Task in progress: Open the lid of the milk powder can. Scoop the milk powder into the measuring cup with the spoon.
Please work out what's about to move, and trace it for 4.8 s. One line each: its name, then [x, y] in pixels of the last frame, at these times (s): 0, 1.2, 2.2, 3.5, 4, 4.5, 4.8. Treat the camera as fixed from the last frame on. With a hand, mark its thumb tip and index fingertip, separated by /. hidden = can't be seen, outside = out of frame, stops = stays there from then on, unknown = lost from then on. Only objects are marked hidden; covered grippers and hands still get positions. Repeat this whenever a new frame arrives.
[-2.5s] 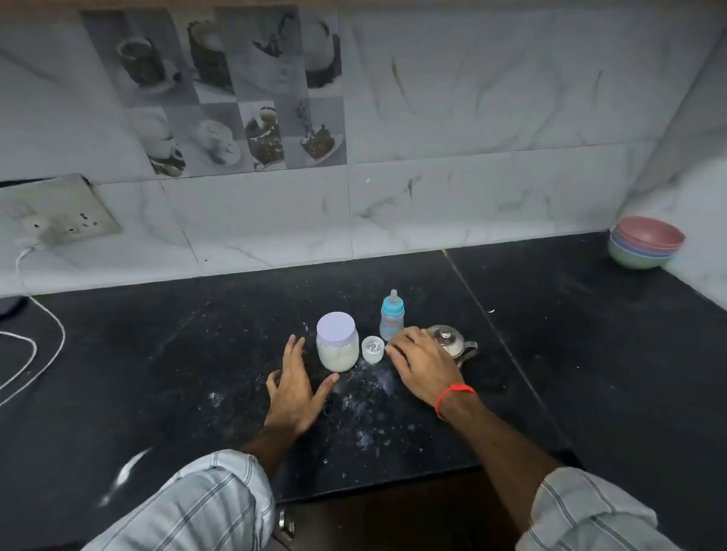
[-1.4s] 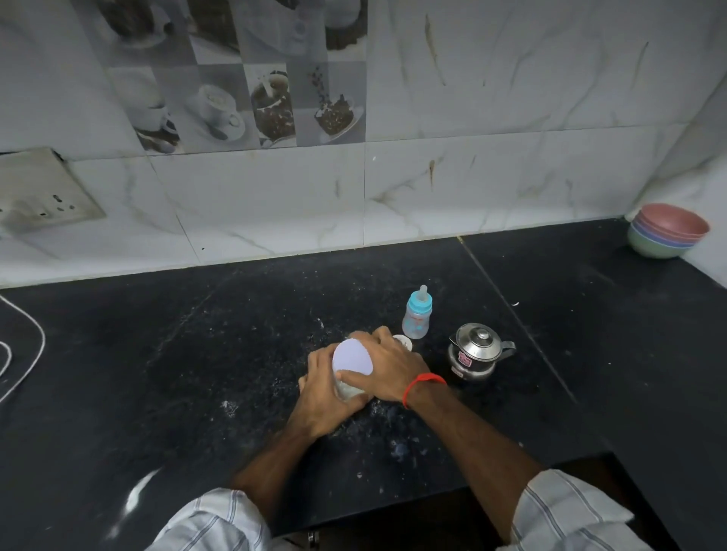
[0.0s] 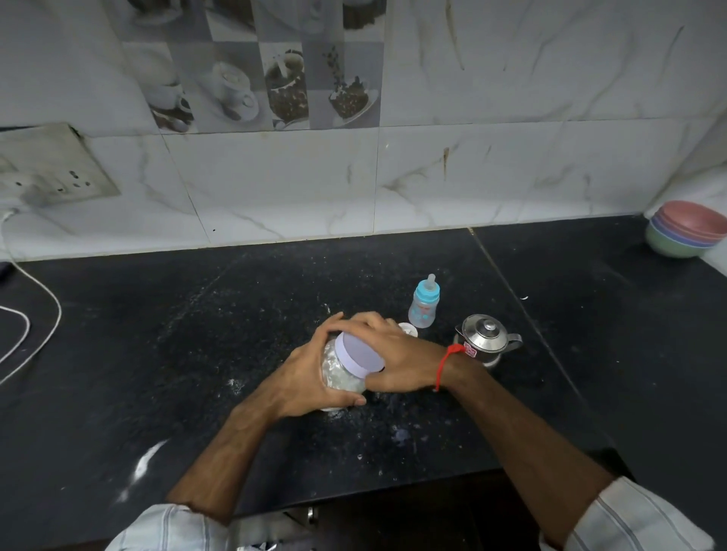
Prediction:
clear milk powder jar: [340, 369] [312, 362] [306, 366] [316, 362] [325, 363] [327, 367] [323, 359]
round lavender jar lid: [359, 353] [398, 414] stops
small mint green scoop: hidden [304, 354] [304, 354] [334, 335] [332, 361] [339, 363] [328, 345]
small clear measuring cup: [408, 331] [408, 331] [358, 359] stops
left hand: [368, 405]/[348, 312] [343, 395]/[289, 317] [337, 399]/[282, 321] [352, 391]/[290, 311] [361, 398]/[305, 309] [356, 406]/[311, 314] [354, 395]/[299, 308]
right hand: [359, 381]/[332, 323] [396, 383]/[411, 371] [352, 363]/[350, 328] [343, 324]/[344, 311] [328, 344]/[331, 345] [336, 369]/[335, 371] [349, 332]/[346, 342]

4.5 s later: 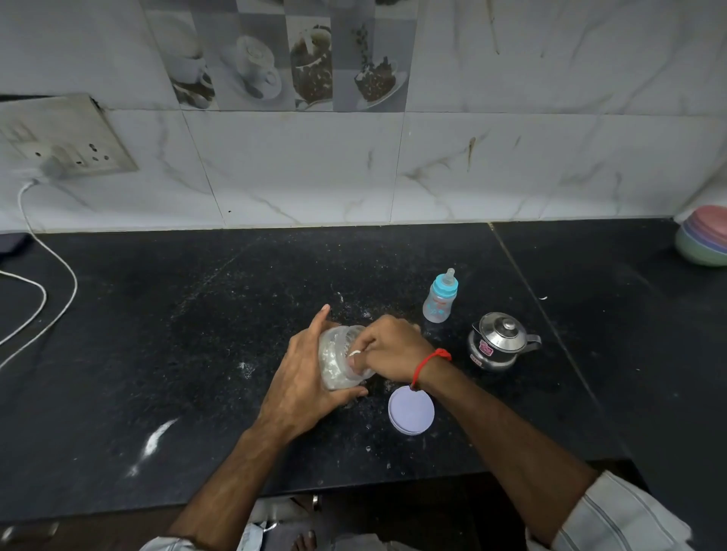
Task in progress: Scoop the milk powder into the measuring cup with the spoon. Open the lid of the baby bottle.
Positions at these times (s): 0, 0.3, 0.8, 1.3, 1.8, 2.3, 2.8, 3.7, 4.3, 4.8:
clear milk powder jar: [342, 358] [338, 349] [339, 346] [316, 351] [316, 353] [320, 354] [322, 356] [299, 344] stops
small mint green scoop: [354, 354] [345, 335] [365, 321] [385, 332] [378, 347] [378, 351] [363, 325] hidden hidden hidden
clear printed baby bottle: [437, 306] [437, 306] [437, 306] [437, 306] [437, 306] [437, 306] [437, 306] [437, 306] [437, 306] [420, 309]
left hand: [369, 398]/[327, 303] [368, 388]/[316, 296] [369, 382]/[311, 298] [348, 379]/[285, 310] [348, 383]/[286, 312] [351, 384]/[291, 313] [349, 383]/[295, 322] [332, 370]/[285, 327] [332, 376]/[259, 319] [389, 337]/[358, 286]
right hand: [350, 360]/[349, 362] [366, 323]/[362, 333] [388, 312]/[385, 322] [405, 325]/[397, 334] [394, 352]/[389, 351] [398, 352]/[392, 352] [391, 328]/[383, 336] [390, 326]/[397, 317] [416, 297]/[464, 268] [413, 288]/[437, 282]

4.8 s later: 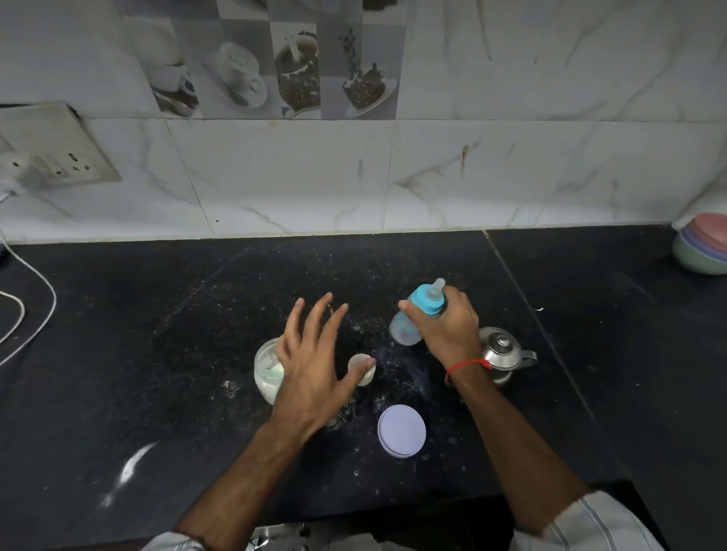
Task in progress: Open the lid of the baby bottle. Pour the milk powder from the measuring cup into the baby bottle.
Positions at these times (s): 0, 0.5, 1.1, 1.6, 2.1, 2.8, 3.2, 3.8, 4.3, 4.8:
small clear measuring cup: [361, 368] [361, 368] [361, 368] [361, 368] [361, 368] [361, 368] [361, 368] [368, 357] [373, 348] [380, 342]
clear printed baby bottle: [409, 325] [377, 374] [341, 403] [338, 400] [320, 385] [307, 385] [304, 384] [313, 385] [346, 391] [365, 389]
blue bottle cap with nipple: [429, 298] [391, 345] [362, 390] [362, 406] [411, 393] [430, 413] [424, 421] [410, 442] stops
left hand: [375, 358]/[343, 303] [396, 389]/[378, 362] [355, 419]/[342, 384] [346, 425]/[336, 386] [333, 411]/[320, 372] [331, 401]/[312, 365] [330, 400]/[310, 361] [336, 401]/[321, 368] [367, 410]/[351, 367] [388, 406]/[369, 359]
right hand: [401, 304]/[427, 296] [363, 353]/[365, 336] [347, 383]/[348, 351] [352, 382]/[346, 344] [401, 381]/[397, 347] [414, 406]/[420, 365] [368, 384]/[380, 342] [365, 379]/[375, 342] [384, 362]/[370, 325] [389, 357]/[360, 344]

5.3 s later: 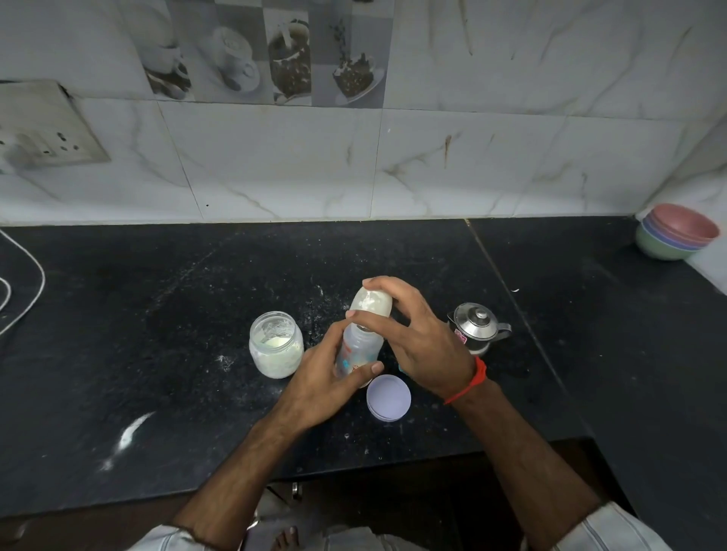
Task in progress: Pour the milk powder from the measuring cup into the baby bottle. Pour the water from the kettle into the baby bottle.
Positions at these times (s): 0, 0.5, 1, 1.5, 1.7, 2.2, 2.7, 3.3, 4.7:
small clear measuring cup: [370, 304] [368, 302] [365, 303] [367, 299] [367, 297] [368, 296] [362, 296] [386, 301] hidden
clear printed baby bottle: [360, 349] [356, 347] [354, 347] [354, 347] [354, 345] [351, 343] [350, 341] [334, 338] [362, 315]
left hand: [381, 365]/[363, 320] [377, 363]/[359, 320] [376, 362]/[357, 318] [376, 360]/[356, 316] [375, 360]/[355, 317] [374, 354]/[354, 313] [373, 353]/[353, 315] [356, 355]/[340, 315] [380, 332]/[367, 292]
right hand: [386, 318]/[351, 307] [383, 323]/[358, 301] [393, 323]/[357, 305] [397, 317]/[358, 305] [397, 317]/[360, 305] [395, 318]/[359, 302] [388, 318]/[354, 304] [392, 305]/[383, 293] [494, 297]/[497, 298]

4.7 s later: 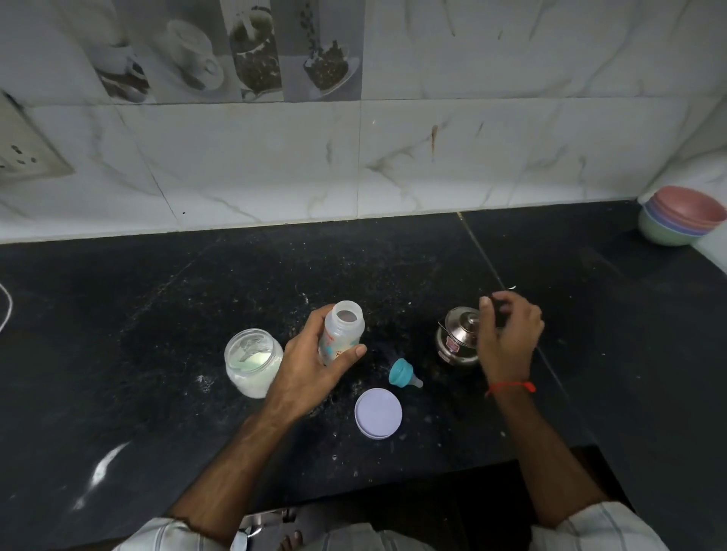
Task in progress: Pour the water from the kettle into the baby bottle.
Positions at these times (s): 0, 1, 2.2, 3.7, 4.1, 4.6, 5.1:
clear printed baby bottle: [341, 332] [380, 355] [408, 378] [394, 387] [394, 388] [398, 383] [401, 381]
small steel kettle: [462, 335] [482, 336] [468, 336] [474, 325] [476, 325] [474, 333] [467, 338]
left hand: [361, 348]/[344, 307] [400, 375]/[384, 332] [434, 399]/[417, 346] [417, 407]/[405, 361] [416, 409]/[403, 365] [418, 404]/[407, 360] [423, 402]/[410, 354]
right hand: [485, 302]/[489, 302] [501, 310]/[511, 325] [458, 309]/[471, 297] [456, 300]/[467, 287] [455, 299]/[466, 289] [456, 309]/[463, 299] [452, 316]/[459, 310]

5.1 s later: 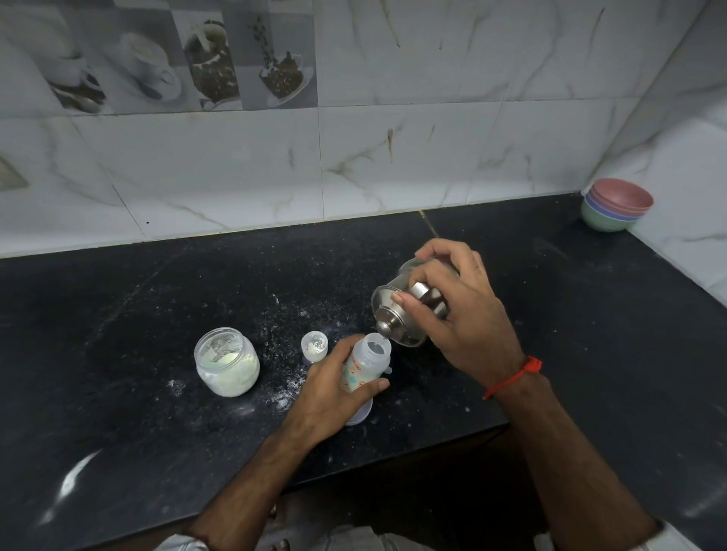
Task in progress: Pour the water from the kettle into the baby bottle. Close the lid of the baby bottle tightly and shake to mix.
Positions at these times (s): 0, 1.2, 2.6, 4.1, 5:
clear printed baby bottle: [366, 362] [333, 347] [325, 369] [329, 360] [357, 373]
blue bottle cap with nipple: hidden [373, 360] [344, 349] [351, 333] [379, 340]
small steel kettle: [409, 304] [431, 338] [431, 331] stops
left hand: [388, 380]/[373, 337] [353, 362]/[331, 327] [350, 384]/[333, 340] [360, 376]/[348, 324] [369, 382]/[378, 348]
right hand: [402, 293]/[409, 288] [460, 326]/[458, 329] [356, 361]/[337, 332] [336, 350]/[364, 313] [364, 346]/[351, 311]

